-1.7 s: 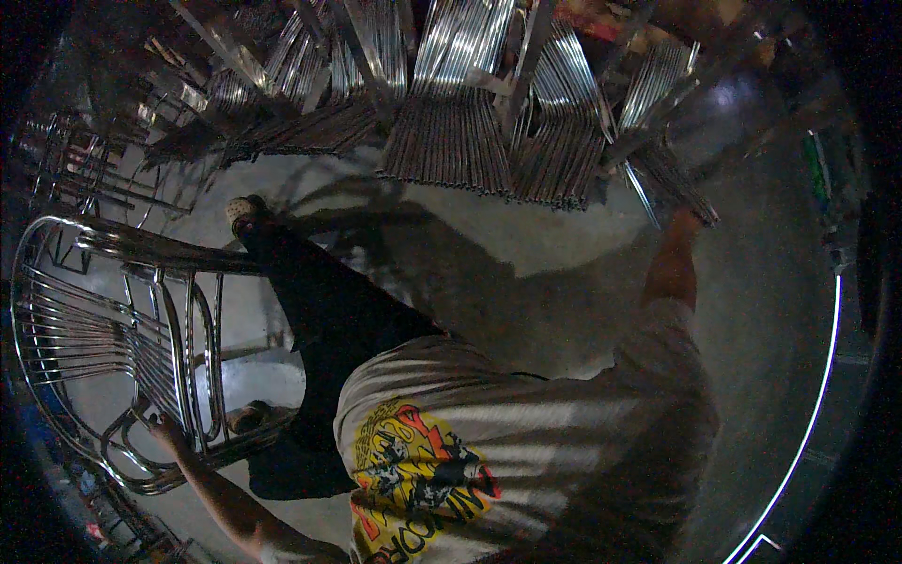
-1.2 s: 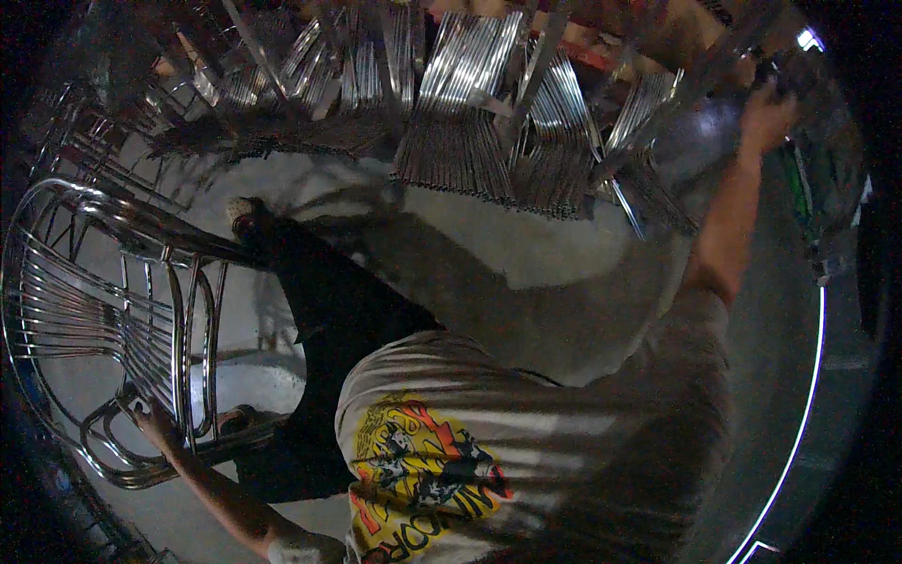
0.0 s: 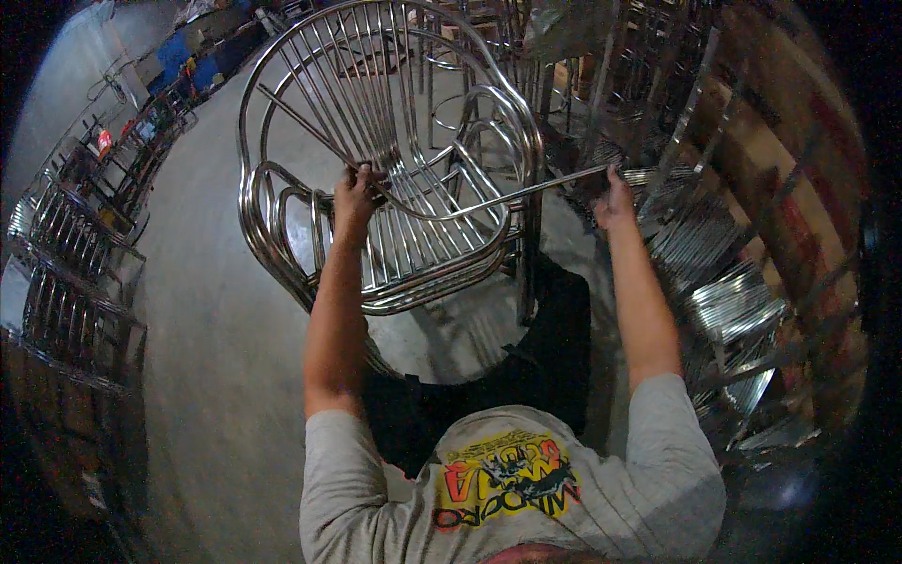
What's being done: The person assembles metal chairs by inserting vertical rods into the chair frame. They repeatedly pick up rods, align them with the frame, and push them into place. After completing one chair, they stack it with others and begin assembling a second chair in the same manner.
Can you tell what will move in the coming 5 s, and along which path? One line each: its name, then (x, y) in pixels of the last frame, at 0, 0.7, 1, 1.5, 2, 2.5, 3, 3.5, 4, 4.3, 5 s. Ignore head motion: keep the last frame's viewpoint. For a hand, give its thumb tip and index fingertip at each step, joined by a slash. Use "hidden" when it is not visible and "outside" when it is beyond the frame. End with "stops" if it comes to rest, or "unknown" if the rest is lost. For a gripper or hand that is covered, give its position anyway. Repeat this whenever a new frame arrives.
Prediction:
bent chrome rod: (430, 217) (386, 17) (342, 126) (434, 143) (434, 126) (438, 134) (436, 144) (422, 148) (423, 198) (418, 29) (435, 166)
left hand: (367, 164)/(370, 165) (367, 71)/(363, 62) (467, 159)/(455, 140) (462, 219)/(455, 197) (468, 221)/(461, 198) unknown
right hand: (610, 165)/(598, 167) (530, 244)/(532, 213) (567, 204)/(562, 175) (508, 229)/(509, 242) (518, 200)/(525, 212) (518, 204)/(525, 216) (480, 208)/(487, 214) (473, 210)/(486, 207) (565, 234)/(548, 213) (577, 130)/(602, 98) (501, 229)/(499, 238)

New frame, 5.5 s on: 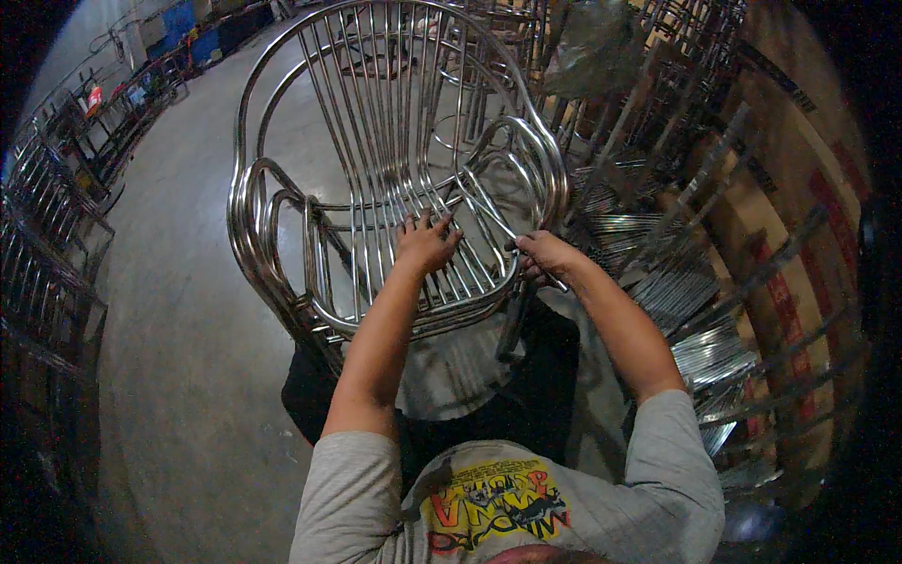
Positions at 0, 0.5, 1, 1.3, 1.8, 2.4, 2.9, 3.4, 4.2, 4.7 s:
bent chrome rod: hidden hidden hidden hidden hidden hidden (676, 493) (685, 488) (702, 502) (710, 478)
left hand: (460, 233)/(447, 213) (459, 233)/(447, 214) (459, 232)/(448, 212) (458, 232)/(447, 213) (453, 234)/(444, 212) (407, 211)/(397, 199) (391, 221)/(386, 222) (391, 236)/(383, 224) (393, 239)/(382, 222) (476, 247)/(463, 217)
right hand: (514, 238)/(508, 251) (496, 232)/(496, 245) (472, 239)/(479, 240) (465, 231)/(473, 232) (477, 241)/(478, 234) (678, 501)/(674, 504) (642, 517)/(645, 521) (651, 513)/(655, 516) (702, 510)/(698, 512) (737, 446)/(747, 444)

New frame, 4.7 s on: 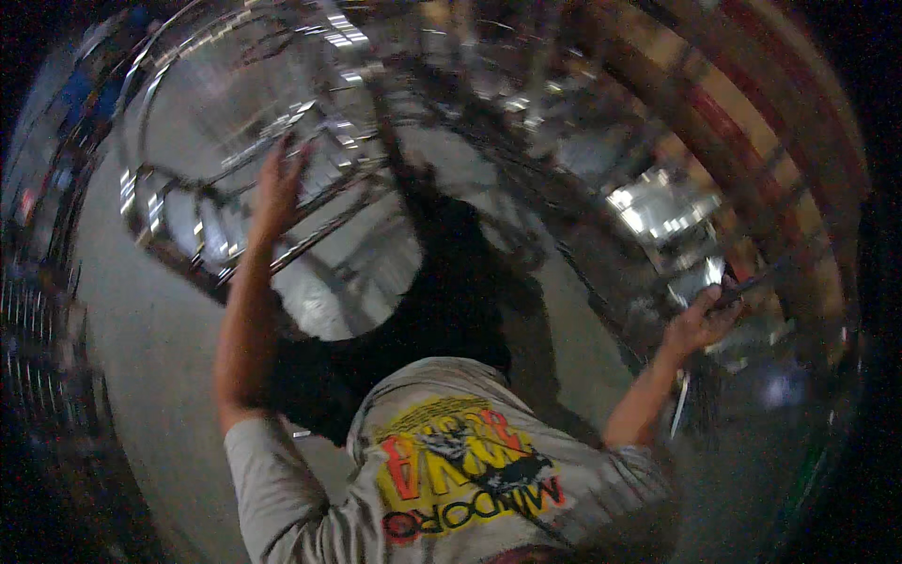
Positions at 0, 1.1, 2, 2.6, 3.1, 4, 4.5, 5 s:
bent chrome rod: (693, 331) (206, 184) (216, 182) (212, 181) (212, 173) (209, 180) stops
left hand: (303, 149)/(294, 132) (223, 181)/(230, 187) (234, 185)/(241, 192) (228, 192)/(238, 198) (231, 207)/(234, 219) (239, 210)/(237, 219) (231, 210)/(232, 216) (223, 237)/(209, 219)
right hand: (709, 282)/(726, 281) (252, 273)/(236, 258) (251, 285)/(234, 269) (249, 289)/(229, 271) (239, 270)/(226, 252) (271, 275)/(254, 262) (278, 269)/(256, 258) (279, 278)/(261, 260)

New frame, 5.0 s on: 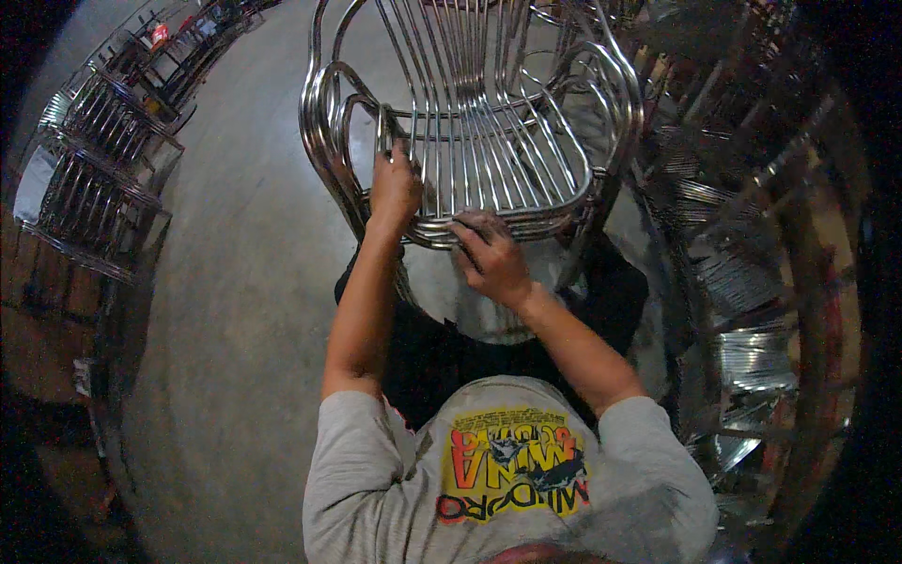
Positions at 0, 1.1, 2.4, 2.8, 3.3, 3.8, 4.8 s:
chrome tube armchair: (469, 103) (467, 107) hidden hidden hidden outside outside
bent chrome rod: (521, 93) (522, 94) hidden hidden hidden hidden outside
bent chrome rod: (414, 106) (404, 70) hidden hidden hidden outside outside
left hand: (404, 172)/(396, 146) (280, 173)/(294, 168) unknown
right hand: (460, 251)/(453, 226) (647, 77)/(640, 91) unknown

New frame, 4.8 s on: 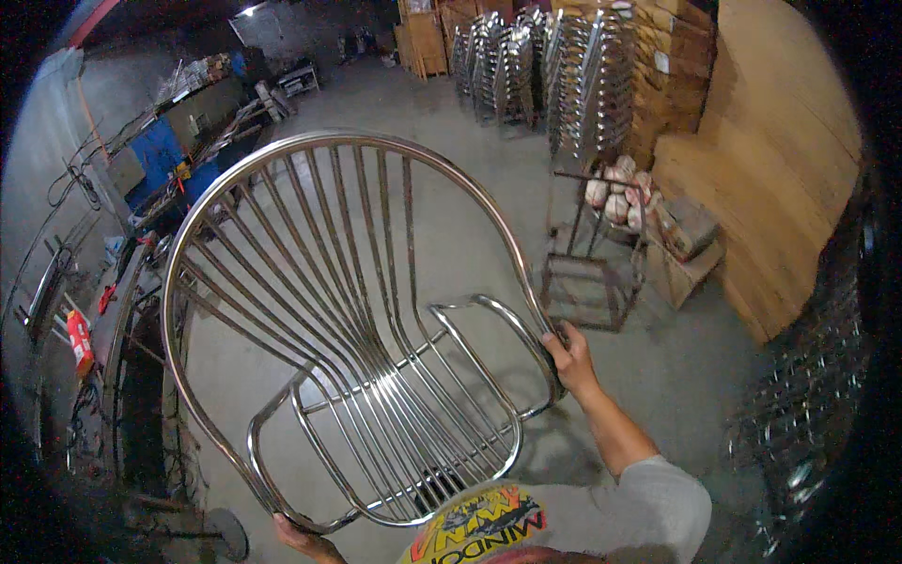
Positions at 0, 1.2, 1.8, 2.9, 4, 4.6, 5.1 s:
chrome tube armchair: (381, 378) (383, 352) (325, 229) (336, 7) (372, 52) (376, 57) (375, 61)
bent chrome rod: (417, 317) (417, 321) (350, 200) hidden hidden hidden hidden
bent chrome rod: (316, 372) (328, 354) (277, 226) hidden hidden hidden hidden
left hand: (278, 520)/(295, 520) (283, 453)/(298, 462) (222, 311)/(232, 323) outside (337, 39)/(339, 45) (342, 36)/(346, 42) (340, 49)/(344, 52)
right hand: (547, 337)/(546, 332) (532, 376)/(540, 362) (458, 254)/(468, 253) unknown

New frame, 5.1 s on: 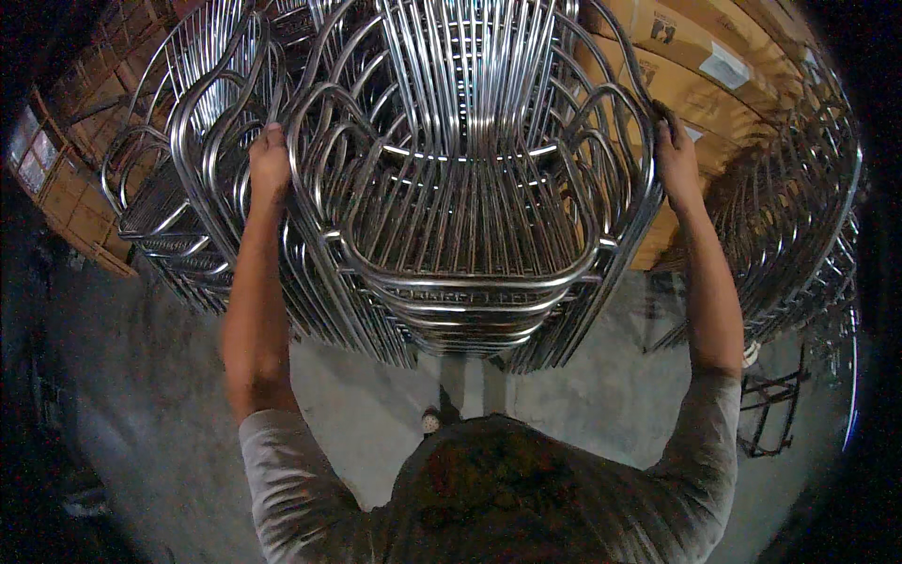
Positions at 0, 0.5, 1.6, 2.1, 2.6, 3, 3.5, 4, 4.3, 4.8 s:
left hand: (277, 124)/(281, 129) (296, 124)/(272, 117) (369, 451)/(367, 448) (465, 524)/(458, 521) (598, 530)/(594, 519) unknown
right hand: (662, 122)/(660, 108) (645, 112)/(655, 100) (581, 496)/(583, 487) outside outside outside (728, 543)/(724, 544) (755, 508)/(750, 511) (751, 522)/(749, 522) unknown

